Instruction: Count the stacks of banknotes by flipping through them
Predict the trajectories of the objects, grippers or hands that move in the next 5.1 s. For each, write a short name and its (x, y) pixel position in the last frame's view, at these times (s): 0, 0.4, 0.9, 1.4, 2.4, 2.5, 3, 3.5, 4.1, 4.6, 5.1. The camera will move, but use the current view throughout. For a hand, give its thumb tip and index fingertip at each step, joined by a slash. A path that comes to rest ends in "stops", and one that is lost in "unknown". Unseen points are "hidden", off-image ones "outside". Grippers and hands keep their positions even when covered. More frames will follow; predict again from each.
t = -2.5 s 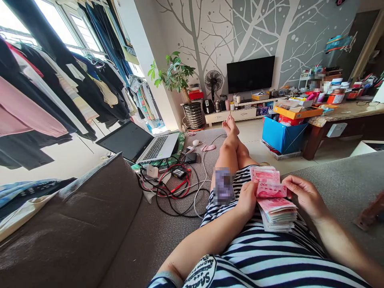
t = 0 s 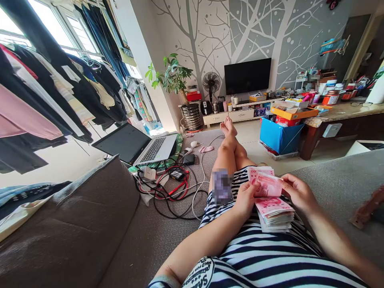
left hand: (262, 184)/(261, 187) (257, 180)/(256, 190) (255, 180)/(258, 189) (256, 181)/(260, 189) (261, 183)/(262, 186) (262, 183)/(263, 186) (253, 180)/(257, 187) (254, 181)/(260, 189) (256, 181)/(259, 189) (259, 181)/(260, 186) (256, 179)/(257, 189)

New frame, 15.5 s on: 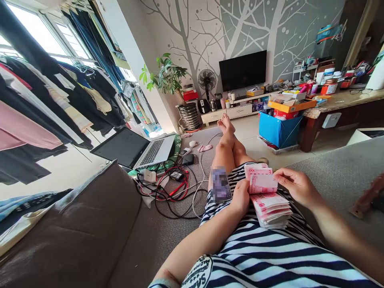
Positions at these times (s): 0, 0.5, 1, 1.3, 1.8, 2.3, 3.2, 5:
right hand: (273, 177)/(273, 183) (273, 178)/(273, 182) (274, 183)/(278, 191) (277, 172)/(285, 186) (271, 175)/(277, 184) (272, 177)/(279, 186) (273, 180)/(276, 188) (273, 178)/(275, 186)

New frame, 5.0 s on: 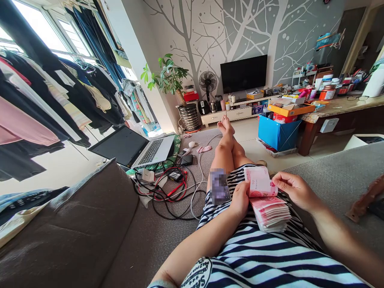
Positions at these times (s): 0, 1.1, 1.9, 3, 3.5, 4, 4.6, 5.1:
left hand: (250, 181)/(251, 189) (254, 182)/(255, 188) (258, 183)/(260, 184) unknown
right hand: (272, 181)/(274, 189) (273, 184)/(274, 192) (270, 178)/(275, 187) (273, 180)/(276, 189) (273, 181)/(274, 189) (275, 179)/(279, 190) (268, 175)/(269, 183) (271, 178)/(269, 182)

